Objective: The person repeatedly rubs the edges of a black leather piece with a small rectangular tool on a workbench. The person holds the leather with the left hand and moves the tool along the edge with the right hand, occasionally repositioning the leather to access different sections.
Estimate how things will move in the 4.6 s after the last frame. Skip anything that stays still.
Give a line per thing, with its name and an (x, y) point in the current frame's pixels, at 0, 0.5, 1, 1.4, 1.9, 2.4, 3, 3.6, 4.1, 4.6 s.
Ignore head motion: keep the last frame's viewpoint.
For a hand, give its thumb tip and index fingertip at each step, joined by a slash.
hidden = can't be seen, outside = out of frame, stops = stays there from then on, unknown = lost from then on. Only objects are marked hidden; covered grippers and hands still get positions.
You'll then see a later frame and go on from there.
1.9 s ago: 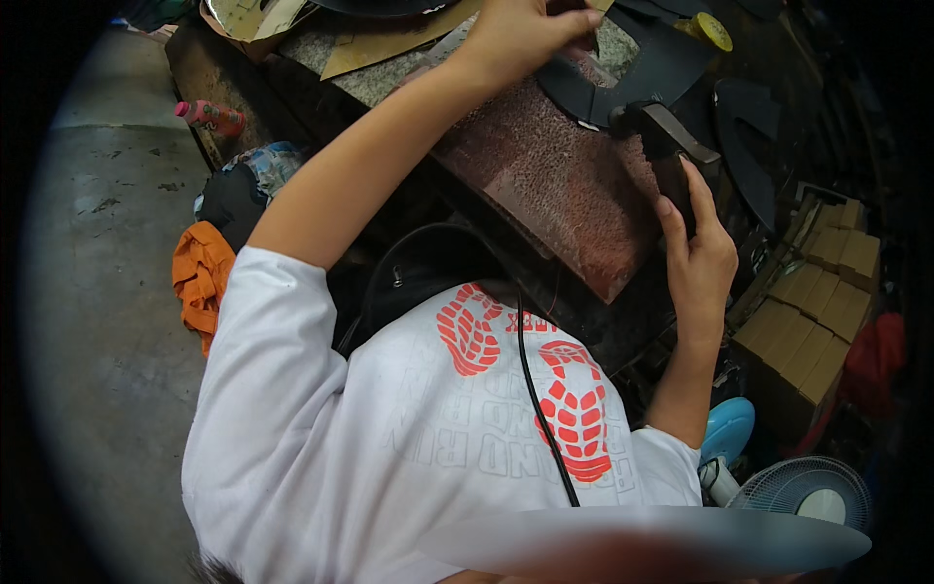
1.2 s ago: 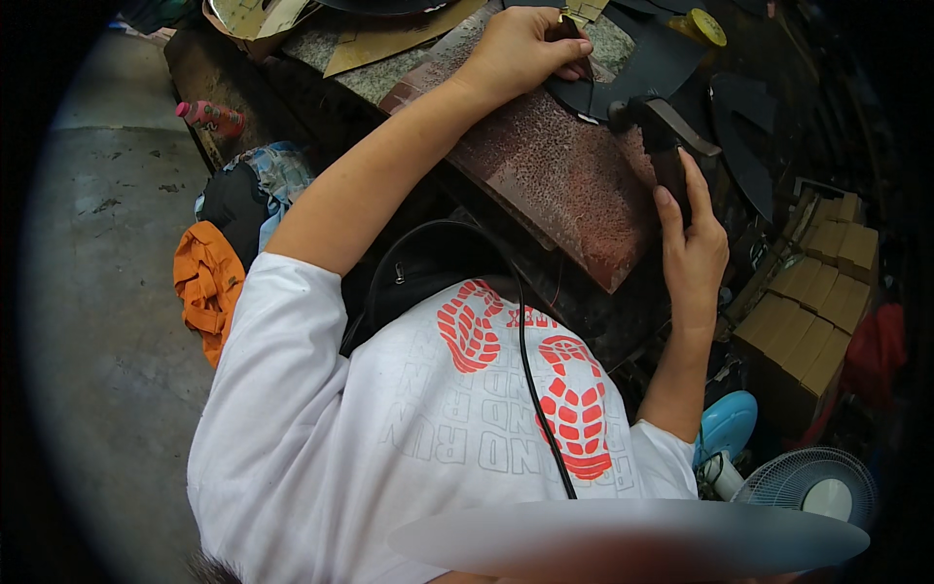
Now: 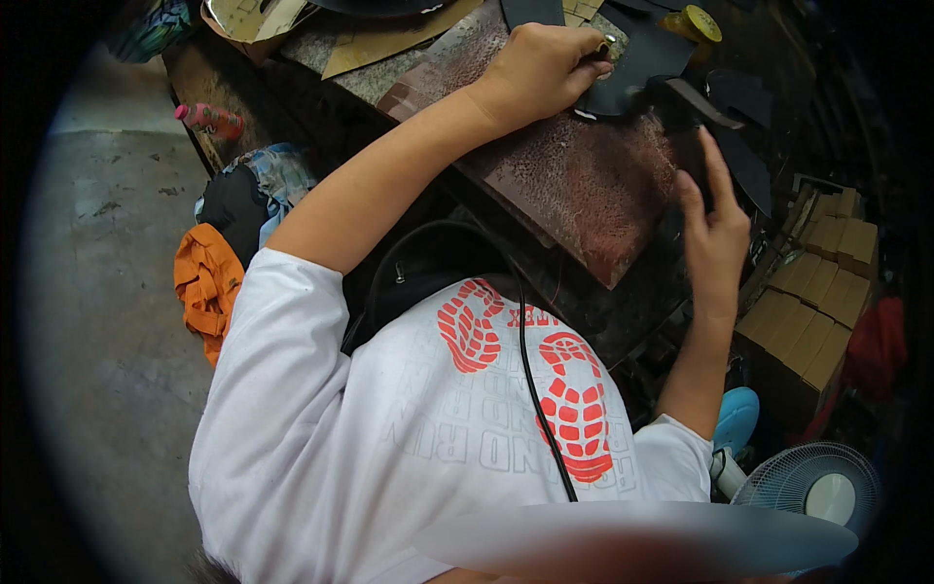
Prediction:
hammer with dark wooden handle: (687, 139) (663, 138) (657, 131) (659, 137) (677, 136) (690, 131) (709, 124) (667, 135) (778, 141) (732, 104)
small metal punch tool with yellow tie: (603, 53) (589, 46) (557, 24) (544, 36) (563, 17) (566, 34) (592, 45) (565, 35) (582, 39) (601, 49)
black U-shaped leather piece: (610, 96) (610, 96) (589, 92) (598, 96) (570, 81) (585, 86) (606, 95) stops
left hand: (606, 64)/(600, 51) (603, 59)/(594, 46) (538, 9)/(544, 15) (539, 33)/(548, 36) (562, 34)/(552, 44) (585, 43)/(578, 39) (596, 53)/(592, 40) (572, 25)/(575, 36) (598, 52)/(587, 42) (603, 67)/(595, 54)
right hand: (677, 172)/(706, 129) (661, 174)/(683, 130) (655, 163)/(674, 120) (657, 171)/(674, 134) (672, 176)/(693, 136) unknown

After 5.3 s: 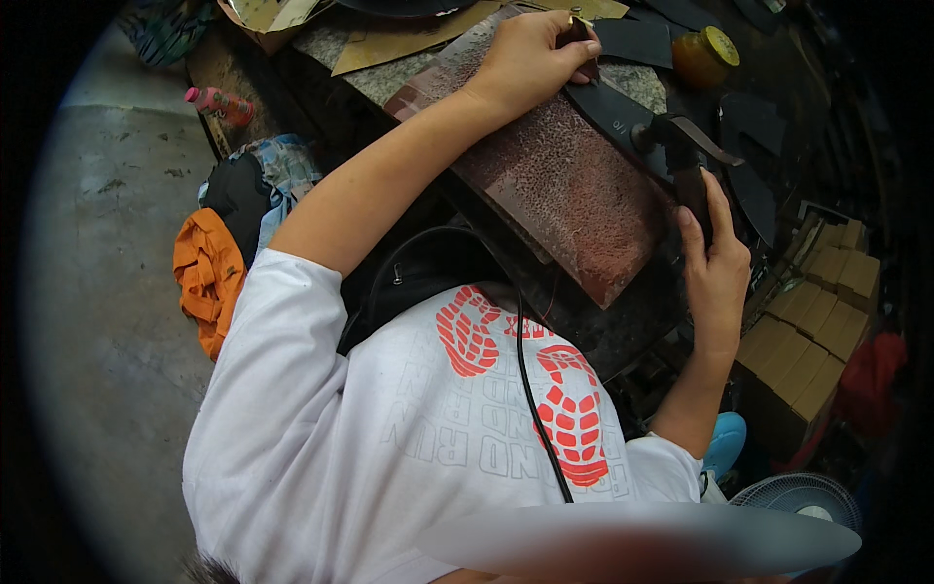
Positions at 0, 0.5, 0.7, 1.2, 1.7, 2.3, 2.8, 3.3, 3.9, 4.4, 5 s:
hammer with dark wooden handle: (684, 166) (861, 315) (715, 136) (697, 155) (727, 152) (704, 160) (674, 150) (680, 148) (817, 230) (689, 139) (696, 148)
small metal punch tool with yellow tie: (585, 47) (603, 48) (633, 67) (596, 47) (611, 52) (592, 38) (595, 26) (580, 37) (635, 58) (592, 42) (593, 43)
left hand: (591, 44)/(588, 54) (607, 62)/(603, 50) (621, 75)/(629, 58) (600, 54)/(588, 58) (621, 65)/(613, 53) (594, 44)/(587, 44) (600, 37)/(588, 44) (585, 38)/(582, 44) (625, 67)/(624, 54) (601, 42)/(595, 51) (601, 40)/(596, 50)
right hand: (683, 206)/(704, 167) (875, 313)/(856, 241) (703, 181)/(733, 137) (694, 203)/(716, 159) (716, 184)/(740, 158) (697, 203)/(719, 171) (668, 194)/(683, 162) (681, 191)/(700, 152) (795, 183)/(807, 135) (686, 173)/(706, 131) (696, 190)/(712, 154)

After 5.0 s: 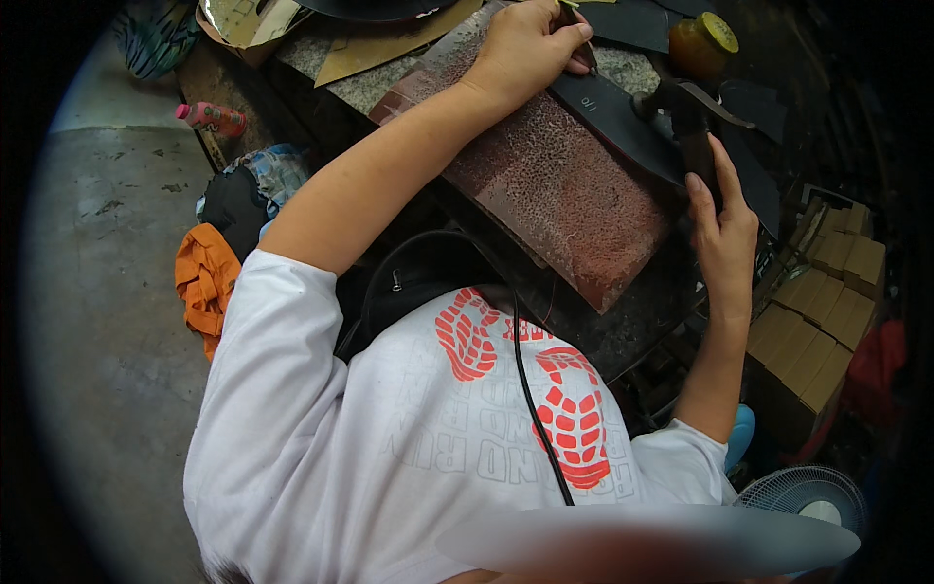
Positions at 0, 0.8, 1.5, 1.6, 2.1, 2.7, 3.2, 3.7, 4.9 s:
hammer with dark wooden handle: (693, 139) (696, 148) (726, 147) (733, 144) (712, 159) (706, 171) (696, 166) (698, 153) (652, 183)
small metal punch tool with yellow tie: (579, 35) (591, 39) (628, 62) (622, 57) (626, 51) (621, 69) (638, 97) (588, 45) (576, 59)
black U-shaped leather piece: (584, 96) (584, 96) (584, 96) (584, 96) (610, 113) (606, 141) (607, 159) (576, 126) (575, 168)
reddish-brown cutting board: (537, 172) (537, 172) (537, 172) (537, 172) (535, 170) (521, 192) (523, 203) (507, 206) (507, 206)
left hand: (588, 31)/(583, 41) (600, 42)/(593, 47) (627, 73)/(628, 56) (620, 70)/(623, 52) (616, 61)/(613, 54) (617, 87)/(609, 80) (630, 107)/(633, 95) (588, 26)/(587, 34) (581, 70)/(576, 72)
right hand: (695, 182)/(710, 144) (696, 192)/(714, 154) (720, 179)/(729, 153) (727, 163)/(730, 142) (711, 180)/(702, 161) (684, 189)/(698, 170) (663, 193)/(672, 163) (654, 180)/(685, 150) (647, 224)/(673, 179)

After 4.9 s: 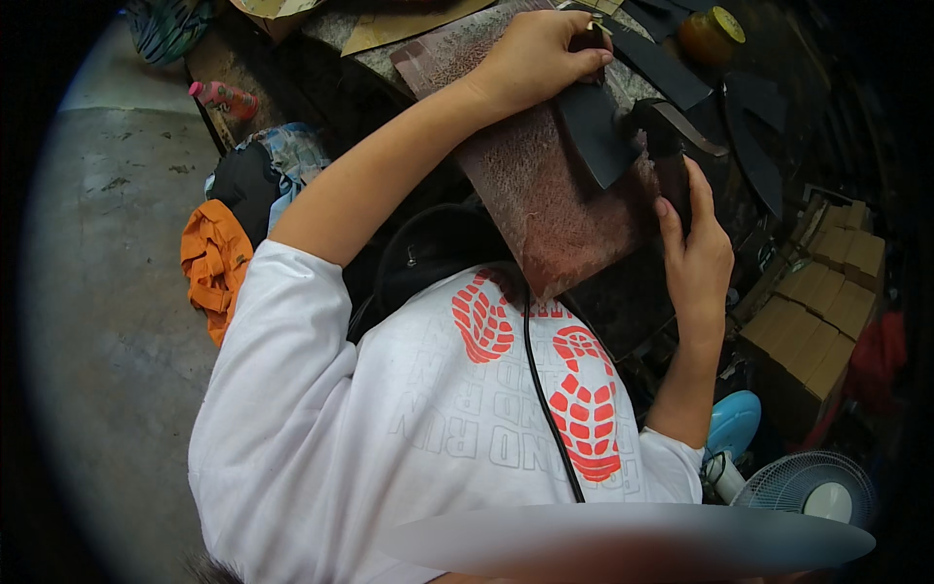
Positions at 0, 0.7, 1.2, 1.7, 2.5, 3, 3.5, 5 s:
hammer with dark wooden handle: (668, 161) (833, 263) (661, 153) (698, 146) (706, 160) (745, 173) (680, 171) (678, 178)
small metal punch tool with yellow tie: (597, 44) (625, 64) (581, 43) (626, 60) (639, 68) (606, 49) (600, 48) (613, 63)
left hand: (602, 54)/(597, 56) (614, 73)/(614, 65) (584, 41)/(579, 49) (622, 69)/(614, 58) (630, 76)/(621, 66) (615, 66)/(609, 55) (612, 51)/(604, 53) (624, 66)/(618, 68)
right hand: (664, 199)/(688, 157) (791, 186)/(799, 159) (658, 191)/(684, 150) (693, 189)/(725, 147) (689, 194)/(727, 150) (735, 227)/(745, 203) (672, 212)/(700, 177) (673, 221)/(701, 183)

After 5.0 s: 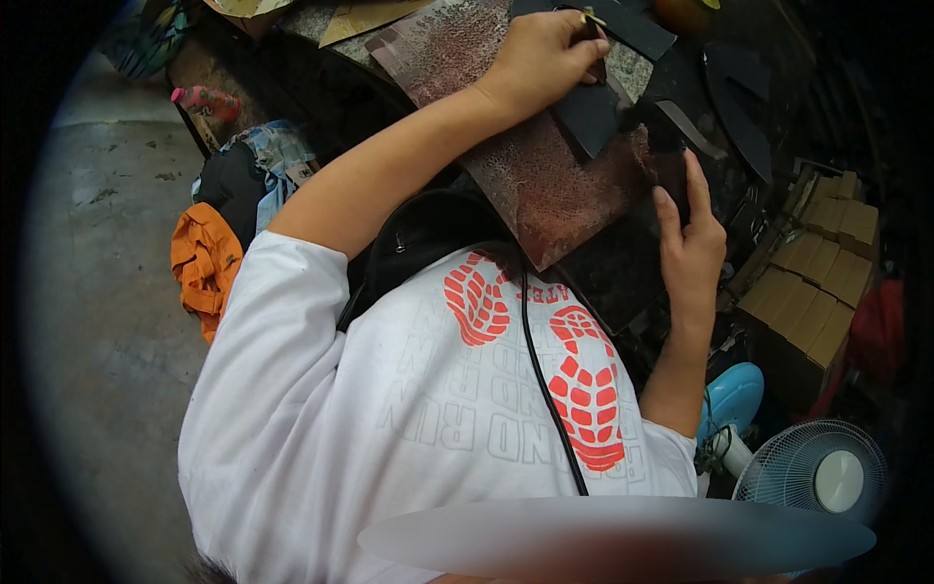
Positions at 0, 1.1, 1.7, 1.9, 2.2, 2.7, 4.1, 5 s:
hammer with dark wooden handle: (667, 156) (738, 167) (670, 169) (697, 173) (810, 288) (713, 169) hidden hidden
small metal punch tool with yellow tie: (594, 44) (611, 55) (610, 55) (615, 59) (660, 102) (581, 18) (537, 7) (550, 4)
left hand: (605, 46)/(599, 49) (623, 71)/(617, 59) (619, 61)/(616, 59) (626, 74)/(623, 63) (637, 107)/(644, 92) (584, 5)/(592, 13) (549, 11)/(542, 9) (559, 11)/(548, 8)
right hand: (665, 200)/(692, 160) (730, 225)/(742, 190) (660, 207)/(685, 171) (692, 214)/(717, 182) (779, 292)/(774, 222) (697, 183)/(712, 155) (719, 16)/outside unknown

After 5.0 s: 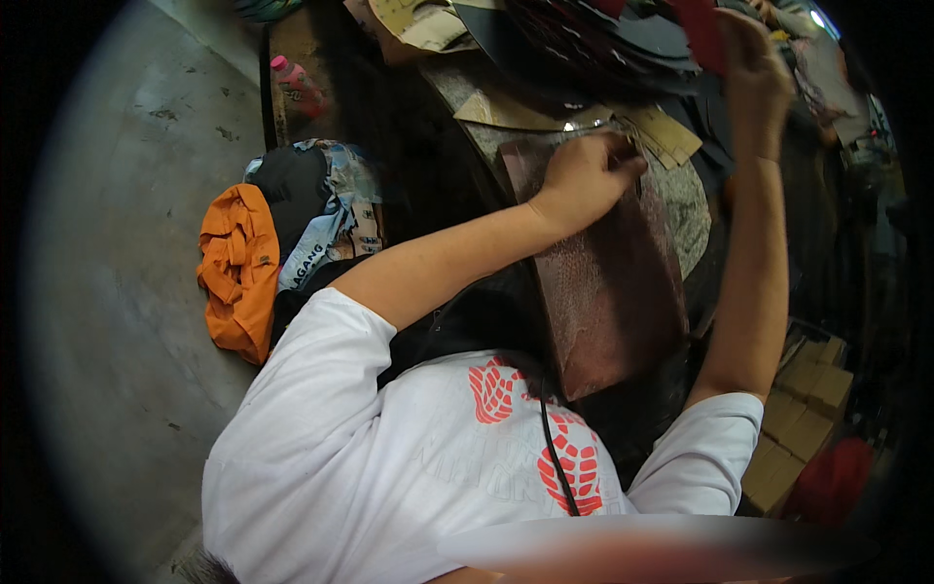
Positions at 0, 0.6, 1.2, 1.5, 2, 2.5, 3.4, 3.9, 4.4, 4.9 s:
hammer with dark wooden handle: hidden hidden hidden hidden (727, 364) (678, 291) (800, 386) (677, 283) (785, 412) (677, 289)
small metal punch tool with yellow tie: (632, 155) (608, 141) (606, 139) (628, 178) (619, 211) (646, 154) (659, 186) (637, 173) (661, 194) (637, 181)
black U-shaped leather piece: (698, 32) (618, 230) (670, 273) (678, 289) (681, 303) (652, 276) stops
left hand: (637, 165)/(628, 155) (614, 142)/(615, 143) (608, 137)/(612, 133) (628, 185)/(620, 177) (623, 226)/(605, 221) (644, 182)/(635, 171) (660, 200)/(661, 185) (646, 175)/(639, 178) (659, 203)/(656, 193) (644, 181)/(634, 185)
right hand: (726, 30)/(722, 13) (642, 302)/(651, 282) (701, 295)/(698, 282) (702, 299)/(704, 283) (715, 381)/(731, 370) (669, 328)/(693, 302) (780, 355)/(798, 322) (667, 314)/(697, 286) (780, 386)/(793, 357) (664, 321)/(693, 295)

